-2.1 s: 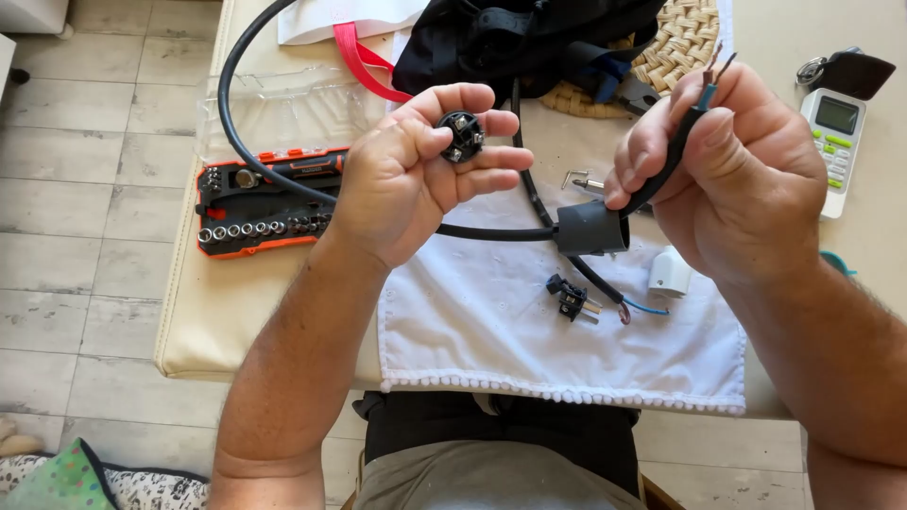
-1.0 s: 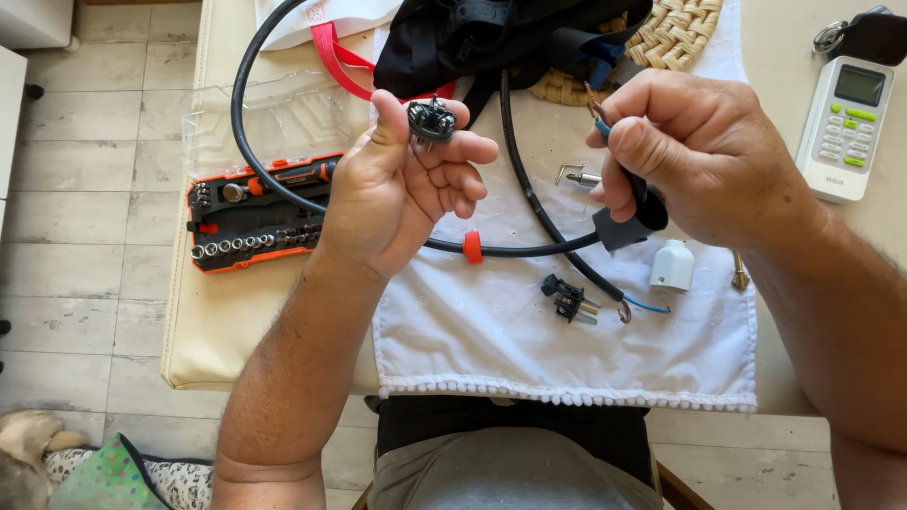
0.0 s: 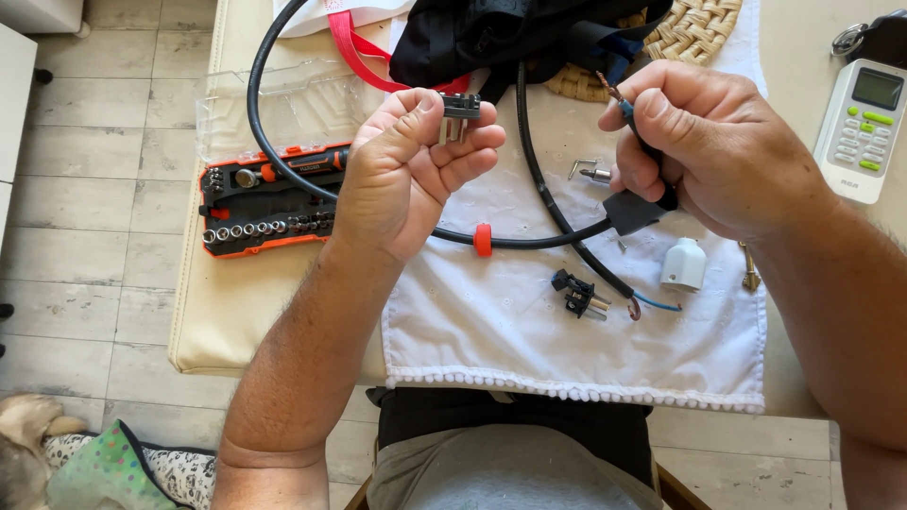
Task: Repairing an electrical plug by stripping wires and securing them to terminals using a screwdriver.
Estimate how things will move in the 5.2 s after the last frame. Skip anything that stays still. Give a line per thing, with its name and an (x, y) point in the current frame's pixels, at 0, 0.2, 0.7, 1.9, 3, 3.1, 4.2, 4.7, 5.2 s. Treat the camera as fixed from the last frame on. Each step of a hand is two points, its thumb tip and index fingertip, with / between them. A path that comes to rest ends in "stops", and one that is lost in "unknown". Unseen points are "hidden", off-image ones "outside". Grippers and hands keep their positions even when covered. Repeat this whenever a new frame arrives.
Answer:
round black plug insert with terminals: (458, 112) (452, 113) (443, 111) (510, 167) (533, 180) (533, 182) stops
black power cable with stripped wires: (296, 178) (295, 178) (292, 178) (307, 183) (320, 186) stops
left hand: (434, 100)/(438, 105) (428, 95)/(426, 108) (416, 83)/(430, 107) (546, 211)/(525, 137) (547, 209)/(538, 145) (547, 212)/(537, 146) (548, 229)/(546, 155) (547, 224)/(533, 154) (556, 216)/(532, 158)
right hand: (638, 97)/(611, 122) (664, 102)/(621, 131) (630, 105)/(602, 138) (572, 196)/(588, 236) (563, 208)/(601, 234) (565, 208)/(611, 235) (570, 209)/(611, 235) (566, 218)/(617, 238) (569, 217)/(619, 236)

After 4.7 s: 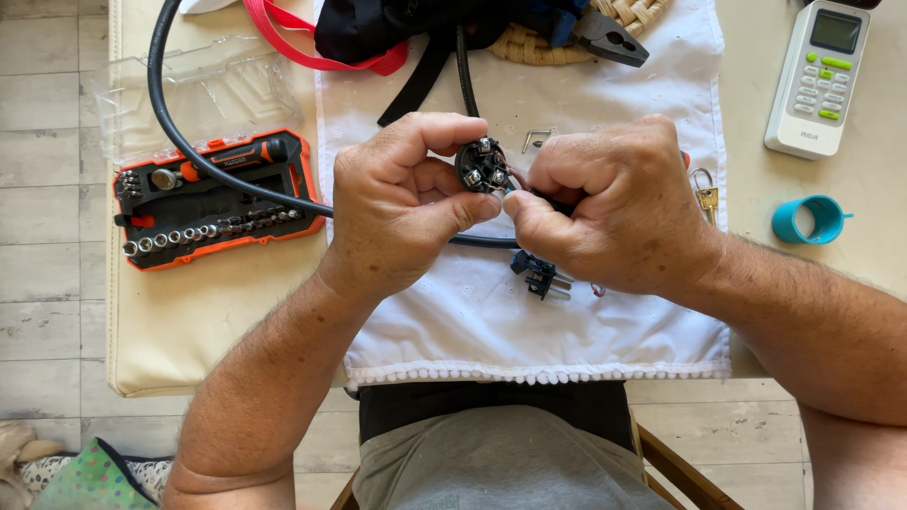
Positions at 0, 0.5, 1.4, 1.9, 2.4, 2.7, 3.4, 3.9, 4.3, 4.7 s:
left hand: (500, 205)/(478, 129) (508, 196)/(475, 134) (508, 195)/(476, 132) (481, 190)/(486, 123) (479, 201)/(500, 131) (490, 207)/(493, 126) (503, 211)/(488, 130) (505, 196)/(479, 130) (509, 195)/(475, 136) (509, 196)/(473, 137)
right hand: (519, 197)/(574, 216) (522, 196)/(576, 214) (519, 186)/(559, 211) (528, 171)/(576, 203) (535, 172)/(581, 204) (527, 187)/(573, 212) (520, 198)/(575, 217) (520, 200)/(573, 219) (517, 199)/(570, 221) (510, 195)/(561, 218)

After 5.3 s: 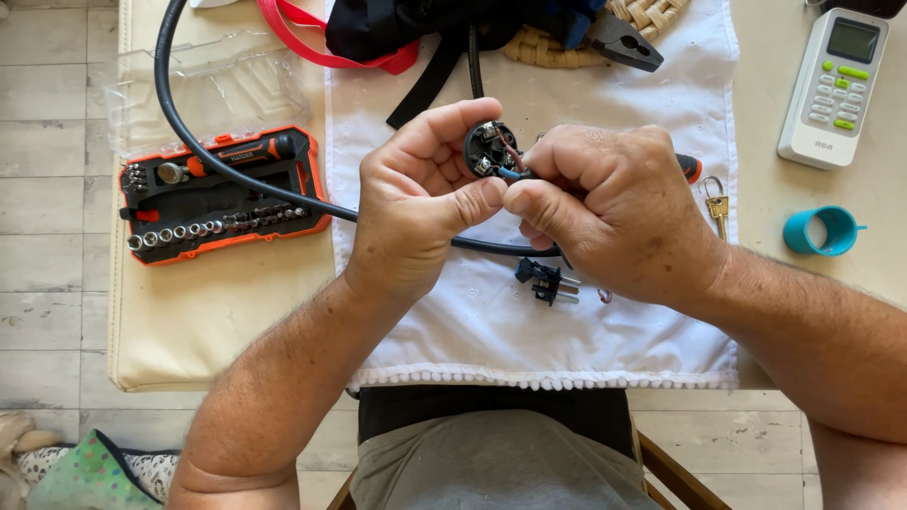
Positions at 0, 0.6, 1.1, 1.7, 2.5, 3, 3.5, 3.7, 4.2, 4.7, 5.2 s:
round black plug insert with terminals: (490, 149) (503, 111) (485, 107) (503, 114) (528, 136) (530, 139) (530, 143) (528, 143) (527, 141) (531, 145) (536, 146)
black power cable with stripped wires: (249, 181) (240, 185) (233, 189) (240, 193) (225, 196) (226, 200) stops
black plug housing sleeve: hidden (580, 239) (581, 226) (587, 235) (579, 255) stops
black and orange ratchet screwdriver: (686, 169) (686, 169) (686, 169) (632, 161) (770, 78) (751, 153) (724, 167) (692, 173) (658, 188) (644, 190) (626, 192)
left hand: (508, 187)/(491, 108) (538, 135)/(538, 83) (522, 130)/(517, 73) (538, 140)/(536, 86) (566, 169)/(571, 97) (567, 172)/(573, 100) (565, 176)/(574, 100) (565, 176)/(573, 102) (569, 174)/(563, 63) (570, 179)/(568, 67) (575, 178)/(568, 75)
right hand: (509, 184)/(530, 210) (525, 163)/(577, 150) (542, 155)/(554, 142) (633, 189)/(644, 149) (808, 117)/(776, 39) (777, 143)/(730, 110) (711, 186)/(721, 161) (669, 203)/(728, 122) (669, 172)/(676, 173) (658, 168)/(652, 176) (636, 223)/(648, 174)

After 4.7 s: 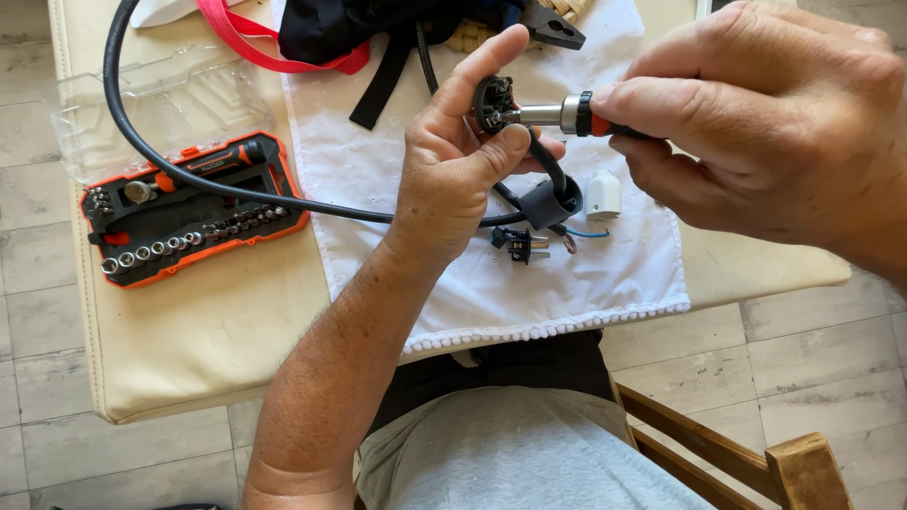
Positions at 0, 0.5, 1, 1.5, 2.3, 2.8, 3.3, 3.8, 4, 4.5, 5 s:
round black plug insert with terminals: (493, 105) (497, 107) (500, 106) (502, 106) (488, 103) (498, 104) (500, 109) (486, 106) (494, 114) (501, 125) (500, 122)
black power cable with stripped wires: (227, 191) (225, 190) (226, 191) (228, 189) (229, 191) (231, 190) (234, 192) (238, 184) (241, 175) (255, 167) (257, 167)
black and orange ratchet screwdriver: (595, 115) (582, 116) (600, 116) (599, 119) (570, 120) (583, 115) (600, 108) (576, 114) (579, 129) (583, 153) (579, 150)
left hand: (531, 129)/(515, 34) (534, 129)/(514, 42) (525, 130)/(516, 46) (531, 128)/(521, 51) (544, 129)/(511, 67) (538, 133)/(519, 79) (538, 129)/(519, 82) (528, 128)/(506, 74) (530, 141)/(509, 77) (537, 157)/(521, 93) (533, 155)/(517, 90)
right hand: (603, 99)/(599, 106) (593, 144)/(596, 103) (619, 108)/(629, 100) (623, 102)/(622, 102) (585, 95)/(594, 108) (614, 84)/(599, 94) (617, 119)/(606, 49) (526, 140)/(539, 127) (527, 157)/(541, 148) (529, 170)/(548, 167) (528, 167)/(547, 164)

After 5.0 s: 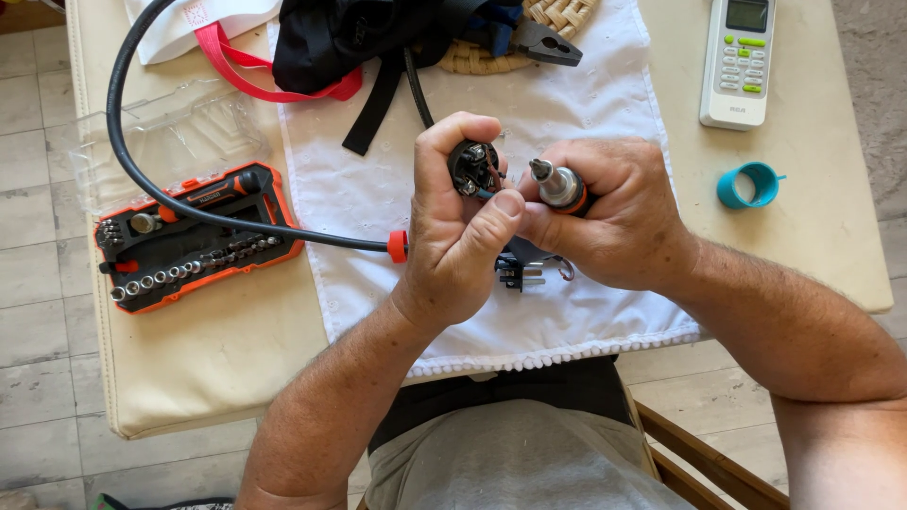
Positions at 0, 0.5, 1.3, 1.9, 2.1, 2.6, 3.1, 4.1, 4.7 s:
round black plug insert with terminals: (473, 167) (458, 147) (464, 150) (464, 151) (467, 153) stops
black power cable with stripped wires: (227, 222) (212, 230) (200, 239) (198, 240) (201, 240) stops
black plug housing sleeve: (524, 251) (524, 228) (522, 237) stops
black and orange ratchet screwdriver: (563, 188) (580, 154) (551, 177) (549, 179) (548, 182) (561, 169) (555, 171) (556, 174) (566, 173)
left hand: (508, 200)/(491, 133) (496, 166)/(476, 113) (498, 179)/(479, 117) (497, 181)/(479, 118) (500, 180)/(481, 125) (495, 181)/(479, 125) stops
right hand: (508, 208)/(530, 203) (566, 172)/(583, 127) (569, 166)/(559, 157) (565, 171)/(554, 156) (553, 199)/(549, 150) (566, 163)/(591, 140) (553, 183)/(591, 142) (553, 182)/(604, 145) (593, 162)/(617, 144)

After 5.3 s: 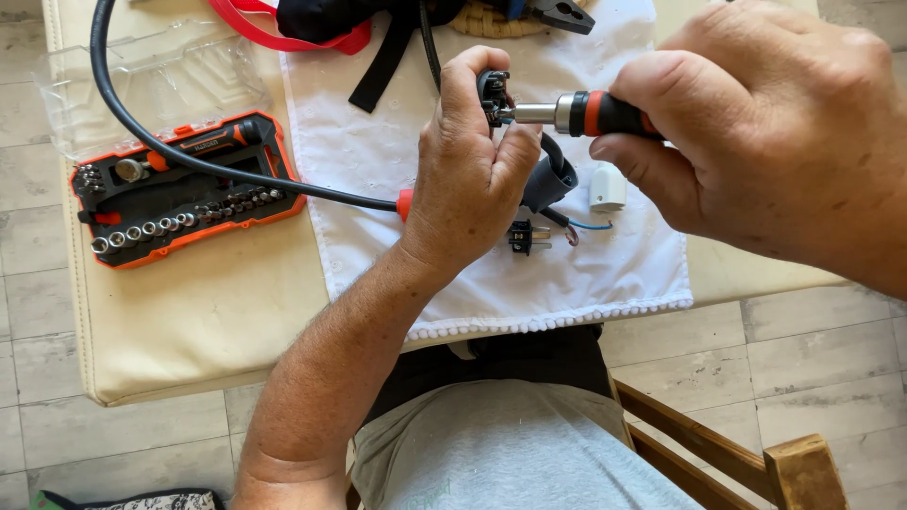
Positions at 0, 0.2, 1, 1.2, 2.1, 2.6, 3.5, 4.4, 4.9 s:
round black plug insert with terminals: (495, 98) (494, 98) (496, 101) (497, 102) (485, 103) (502, 95) (476, 120) (468, 134) (478, 139)
black plug housing sleeve: (550, 183) (550, 182) (550, 183) (552, 183) (549, 182) (556, 180) (545, 187) (538, 199) (544, 203)
black and orange ratchet screwdriver: (592, 113) (591, 118) (592, 117) (584, 121) (565, 121) (603, 112) (567, 133) (557, 155) (561, 165)
left hand: (523, 125)/(503, 67) (522, 124)/(505, 66) (523, 121)/(504, 69) (520, 127)/(504, 72) (507, 134)/(484, 75) (530, 127)/(512, 49) (465, 52)/(491, 117) (455, 78)/(480, 137) (463, 83)/(487, 143)
right hand: (586, 124)/(639, 91) (572, 149)/(630, 95) (576, 128)/(634, 90) (593, 121)/(620, 125) (573, 136)/(611, 111) (599, 132)/(622, 106) (569, 136)/(589, 96) (555, 167)/(579, 125) (565, 176)/(568, 214)

